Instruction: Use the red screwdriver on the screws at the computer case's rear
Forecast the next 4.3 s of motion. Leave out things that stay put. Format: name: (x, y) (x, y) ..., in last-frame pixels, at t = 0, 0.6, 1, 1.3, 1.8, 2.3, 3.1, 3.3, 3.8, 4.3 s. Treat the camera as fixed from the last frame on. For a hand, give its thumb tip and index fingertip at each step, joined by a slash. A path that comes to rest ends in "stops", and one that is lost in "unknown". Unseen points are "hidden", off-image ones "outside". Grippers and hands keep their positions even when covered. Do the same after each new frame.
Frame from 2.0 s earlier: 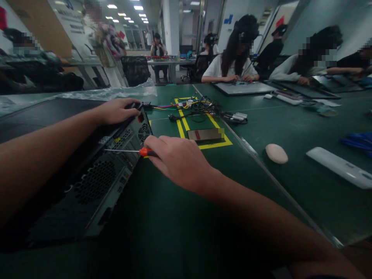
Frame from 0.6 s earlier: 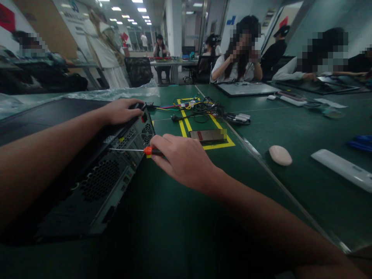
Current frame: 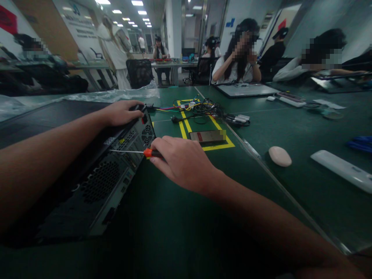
right hand: (150, 155)/(153, 152) (145, 155)/(153, 157) (144, 161)/(144, 151) (151, 152)/(145, 151) (151, 156)/(150, 154) (151, 157)/(151, 154) (152, 155)/(146, 153) (151, 156)/(151, 157) (147, 156)/(152, 150) (152, 157)/(154, 152)

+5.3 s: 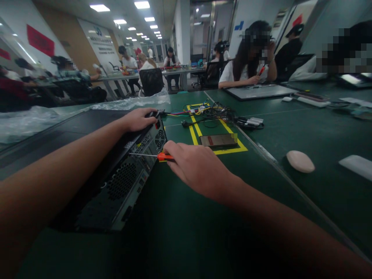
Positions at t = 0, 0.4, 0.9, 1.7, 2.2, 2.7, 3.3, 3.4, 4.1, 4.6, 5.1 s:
right hand: (171, 156)/(167, 155) (169, 157)/(169, 156) (162, 158)/(171, 164) (169, 161)/(169, 160) (169, 162)/(170, 160) (167, 161)/(168, 160) (165, 163)/(169, 161) (164, 163)/(169, 162) (164, 162)/(164, 158) stops

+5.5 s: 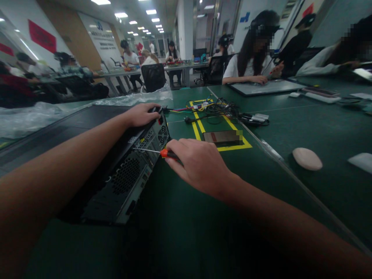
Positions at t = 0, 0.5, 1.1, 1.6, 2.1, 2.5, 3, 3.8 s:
right hand: (167, 156)/(168, 155) (165, 156)/(168, 154) (169, 154)/(166, 150) (170, 151)/(161, 146) (170, 151)/(161, 145) (170, 151)/(163, 145) (169, 150)/(164, 147) (165, 154)/(169, 152)

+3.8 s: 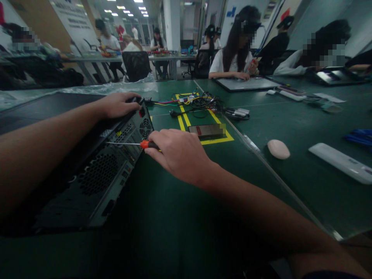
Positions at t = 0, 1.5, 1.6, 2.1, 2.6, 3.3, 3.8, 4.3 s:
right hand: (145, 148)/(151, 145) (147, 148)/(145, 145) (147, 149)/(145, 145) (141, 147)/(146, 149) (146, 142)/(135, 138) (146, 141)/(139, 139) (145, 145)/(143, 142) (142, 146)/(147, 143)

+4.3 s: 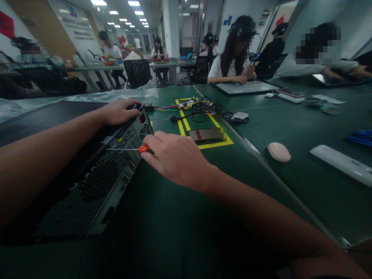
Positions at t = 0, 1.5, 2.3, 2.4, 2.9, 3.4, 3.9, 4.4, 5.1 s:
right hand: (142, 152)/(147, 148) (145, 152)/(147, 149) (139, 152)/(149, 155) (139, 155)/(146, 152) (147, 149)/(142, 147) (142, 154)/(146, 153) (140, 153)/(144, 149) (146, 146)/(138, 143) (144, 148)/(142, 146)

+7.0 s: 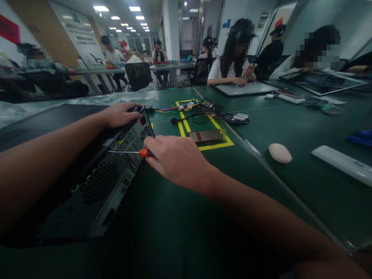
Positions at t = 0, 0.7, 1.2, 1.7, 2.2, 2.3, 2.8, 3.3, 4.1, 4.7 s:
right hand: (149, 150)/(148, 150) (143, 154)/(150, 157) (146, 152)/(142, 150) (147, 151)/(143, 151) (147, 150)/(145, 153) (146, 150)/(146, 154) (140, 153)/(149, 154) (151, 147)/(147, 148) (144, 154)/(153, 156) (150, 150)/(141, 147)

